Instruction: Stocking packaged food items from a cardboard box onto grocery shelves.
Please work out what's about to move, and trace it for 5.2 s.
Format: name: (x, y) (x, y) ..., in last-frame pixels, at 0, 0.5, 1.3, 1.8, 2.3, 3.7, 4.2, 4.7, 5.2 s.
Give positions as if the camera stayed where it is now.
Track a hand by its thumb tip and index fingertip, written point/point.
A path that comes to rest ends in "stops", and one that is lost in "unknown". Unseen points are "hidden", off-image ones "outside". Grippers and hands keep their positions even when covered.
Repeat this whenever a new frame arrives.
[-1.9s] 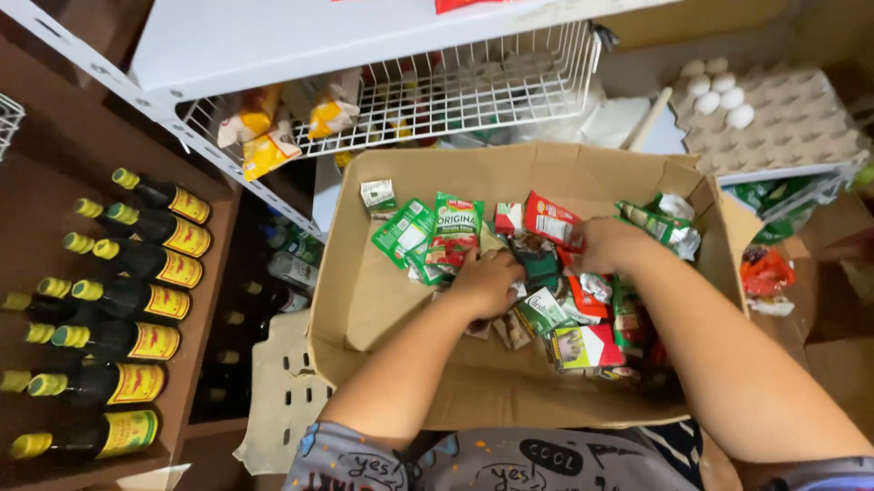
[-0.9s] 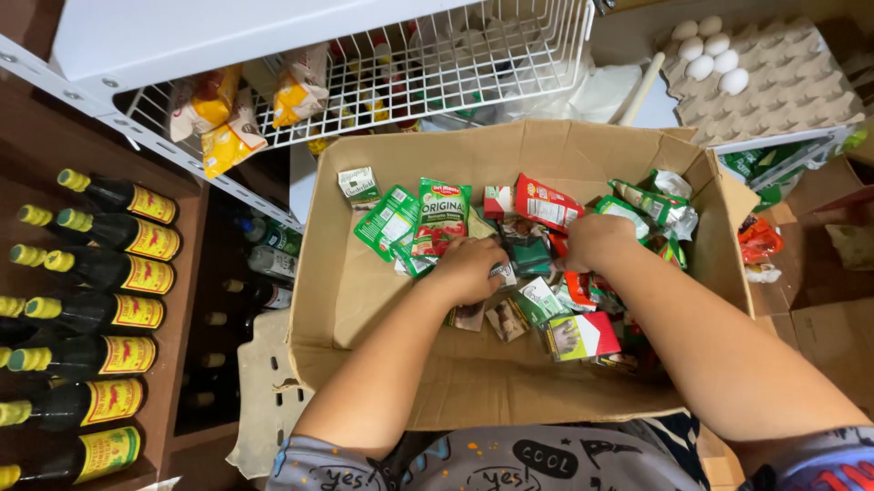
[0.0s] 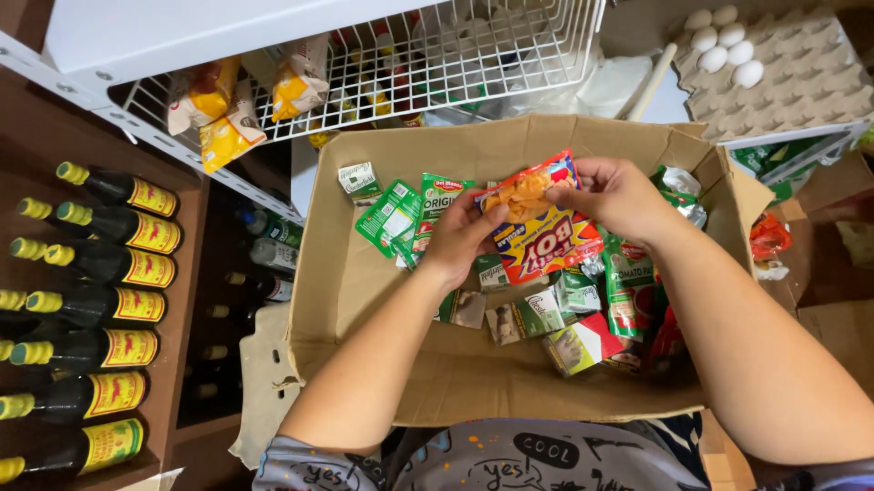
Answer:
red Tasty Boy breading mix packet: (541, 218) (515, 247) (538, 248) (518, 231) (524, 196) (530, 215) (534, 203) (540, 197) (535, 210)
left hand: (500, 207)/(499, 196) (510, 221)/(508, 217) (527, 243)/(526, 231) (500, 210)/(495, 205) (502, 218)/(512, 203) (504, 223)/(508, 205) (496, 212)/(496, 190) (492, 210)/(499, 199) (517, 231)/(519, 220)
right hand: (553, 195)/(545, 189) (539, 219)/(529, 205) (551, 189)/(548, 192) (536, 232)/(538, 215) (556, 186)/(549, 179) (570, 201)/(573, 204) (575, 163)/(563, 168) (589, 155)/(577, 162) (588, 151)/(591, 123)

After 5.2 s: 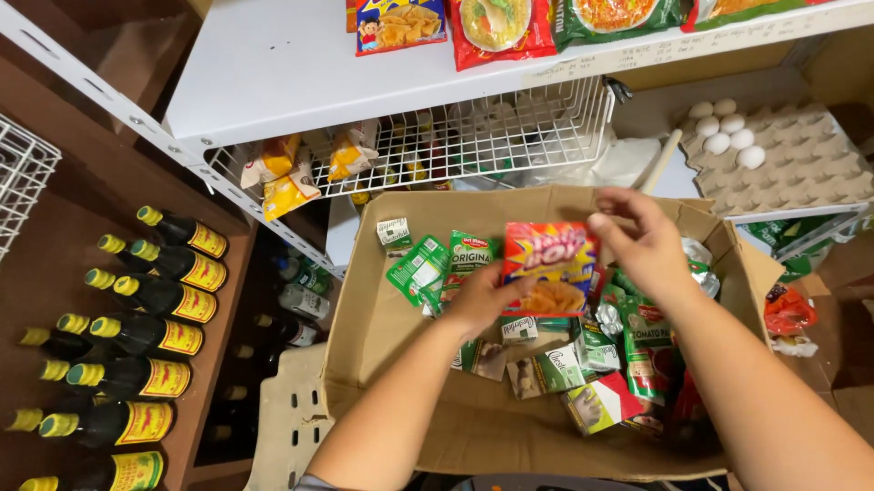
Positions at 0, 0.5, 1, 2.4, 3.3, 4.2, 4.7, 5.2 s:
red Tasty Boy breading mix packet: (549, 269) (522, 232) (409, 121) (371, 11) (356, 0) hidden hidden hidden
green Del Monte Original tomato sauce pouch: (468, 263) (468, 263) (468, 263) (468, 263) (468, 263) (468, 274) (505, 274) (512, 278)
left hand: (532, 287)/(534, 277) (504, 250)/(515, 237) (415, 158)/(405, 118) (374, 37)/(337, 14) (377, 81)/(343, 27) (479, 327)/(468, 260) (494, 288)/(505, 267) (504, 282)/(505, 257)
right hand: (596, 220)/(599, 196) (564, 259)/(550, 247) (508, 177)/(497, 146) (381, 123)/(392, 69) (454, 182)/(426, 145) (582, 254)/(583, 241) (542, 280)/(531, 252) (528, 285)/(515, 265)

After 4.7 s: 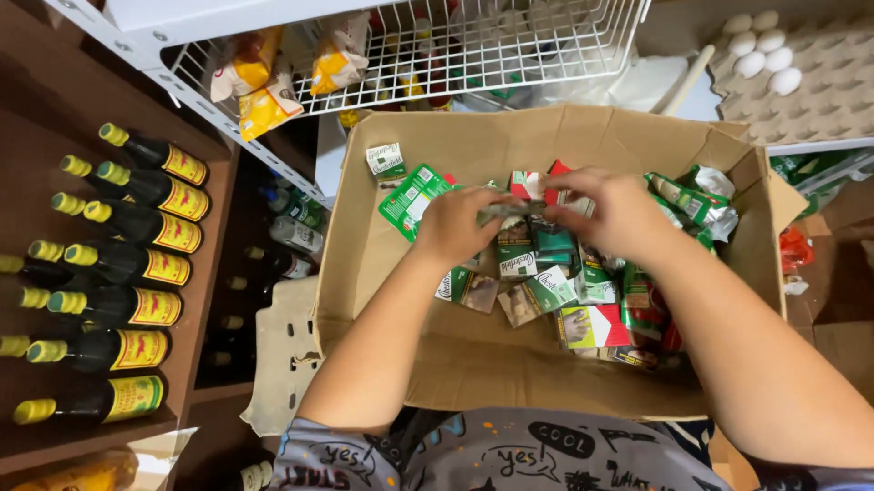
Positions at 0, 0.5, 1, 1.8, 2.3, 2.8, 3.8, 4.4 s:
green Del Monte Original tomato sauce pouch: (512, 211) (520, 217) (520, 221) (528, 213) (555, 175) (497, 212) (481, 199) (468, 194)
left hand: (499, 227)/(513, 203) (511, 221)/(514, 193) (513, 225)/(505, 214) (511, 212)/(511, 191) (509, 223)/(510, 220) (490, 203)/(502, 200) (477, 187)/(477, 179) (451, 174)/(462, 170)
right hand: (554, 219)/(544, 187) (539, 225)/(525, 202) (533, 231)/(536, 215) (558, 225)/(553, 203) (575, 179)/(584, 167) (520, 277)/(503, 265) (542, 214)/(538, 197) (549, 232)/(550, 219)

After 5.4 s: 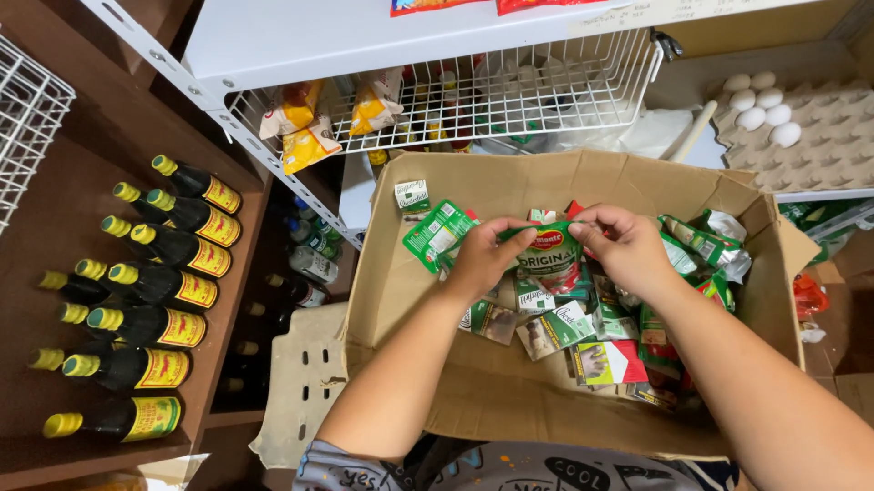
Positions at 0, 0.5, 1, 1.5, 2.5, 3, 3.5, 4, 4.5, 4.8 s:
green Del Monte Original tomato sauce pouch: (549, 255) (555, 241) (533, 230) (523, 145) outside outside outside outside outside outside
left hand: (532, 235)/(538, 231) (525, 232)/(533, 227) (506, 208)/(517, 198) (479, 117)/(486, 104) outside outside outside outside outside outside
right hand: (574, 230)/(568, 228) (595, 217)/(593, 212) (577, 226)/(573, 217) (578, 127)/(576, 119) outside outside outside outside outside outside

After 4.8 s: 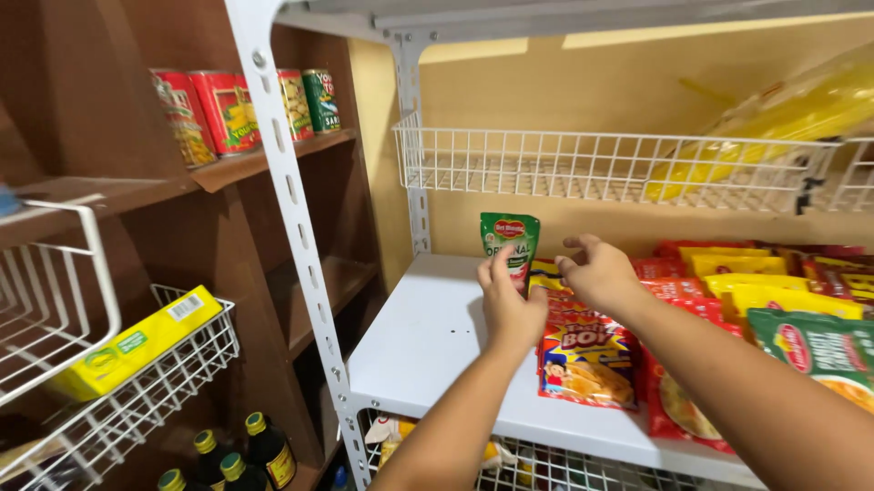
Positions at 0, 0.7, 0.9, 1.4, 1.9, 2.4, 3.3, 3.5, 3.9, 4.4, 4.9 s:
left hand: (532, 287)/(506, 248) outside outside outside outside outside outside outside outside outside outside
right hand: (560, 260)/(569, 243) outside/(841, 476) outside outside outside outside outside outside outside outside outside

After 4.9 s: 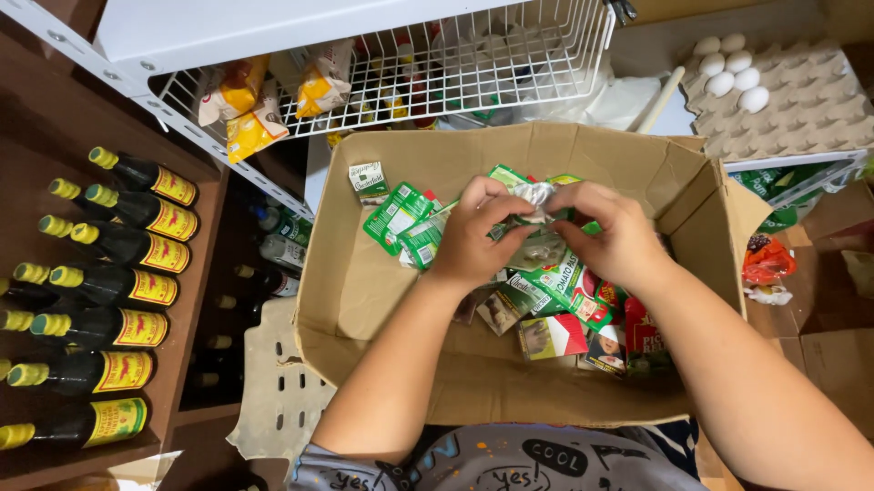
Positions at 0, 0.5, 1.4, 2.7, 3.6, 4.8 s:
green tomato sauce pouch with silver base: (535, 225) (538, 234) (551, 237) (545, 263) (539, 245) (502, 232)
left hand: (530, 231)/(528, 210) (536, 232)/(511, 220) (545, 245)/(548, 232) (532, 259)/(535, 231) (537, 236)/(537, 219) (481, 180)/(534, 206)
right hand: (560, 228)/(554, 207) (570, 234)/(569, 214) (563, 224)/(558, 207) (579, 264)/(548, 246) (560, 233)/(557, 221) (520, 279)/(528, 269)

